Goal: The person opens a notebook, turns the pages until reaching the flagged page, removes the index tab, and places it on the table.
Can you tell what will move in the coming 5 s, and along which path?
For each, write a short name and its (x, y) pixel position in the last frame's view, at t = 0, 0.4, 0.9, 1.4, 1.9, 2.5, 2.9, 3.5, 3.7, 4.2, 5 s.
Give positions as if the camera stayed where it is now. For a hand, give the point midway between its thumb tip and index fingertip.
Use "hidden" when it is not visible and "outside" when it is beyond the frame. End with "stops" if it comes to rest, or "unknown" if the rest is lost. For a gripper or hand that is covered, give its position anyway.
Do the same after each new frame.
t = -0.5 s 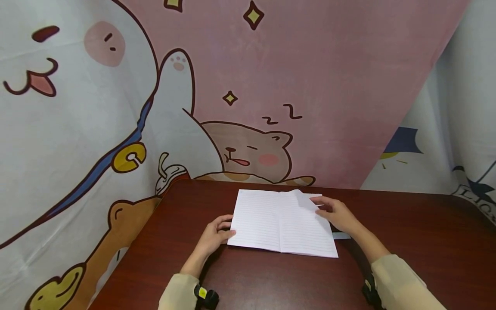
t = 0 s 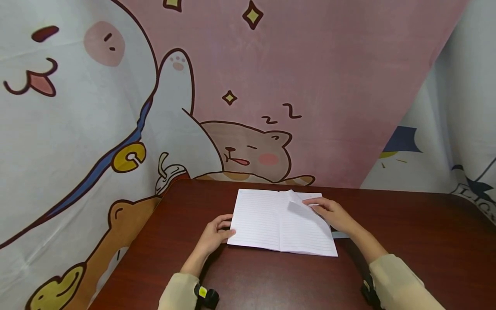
white lined notebook page: (303, 224) (302, 223) (298, 222) (289, 220) (280, 219) (270, 220) (262, 219) (257, 218) stops
right hand: (314, 206) (311, 210) (306, 213) (302, 215) (296, 213) (288, 214) (284, 215) (279, 217) (278, 219) (279, 222) (295, 216)

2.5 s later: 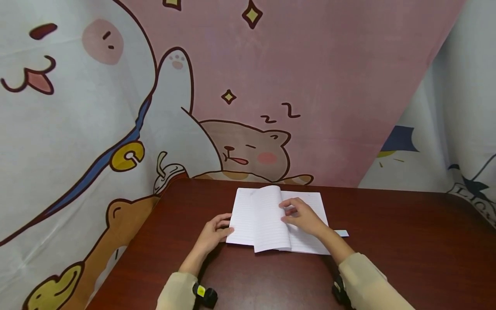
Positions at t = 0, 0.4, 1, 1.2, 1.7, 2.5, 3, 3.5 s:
white lined notebook page: (269, 219) (261, 218) (255, 217) stops
left hand: (239, 222) (238, 222) (238, 221) (238, 221) (239, 222) (231, 220) (254, 209) (290, 225)
right hand: (287, 213) (283, 214) (278, 216) (277, 218) (278, 222) (293, 215) (334, 212) (339, 225)

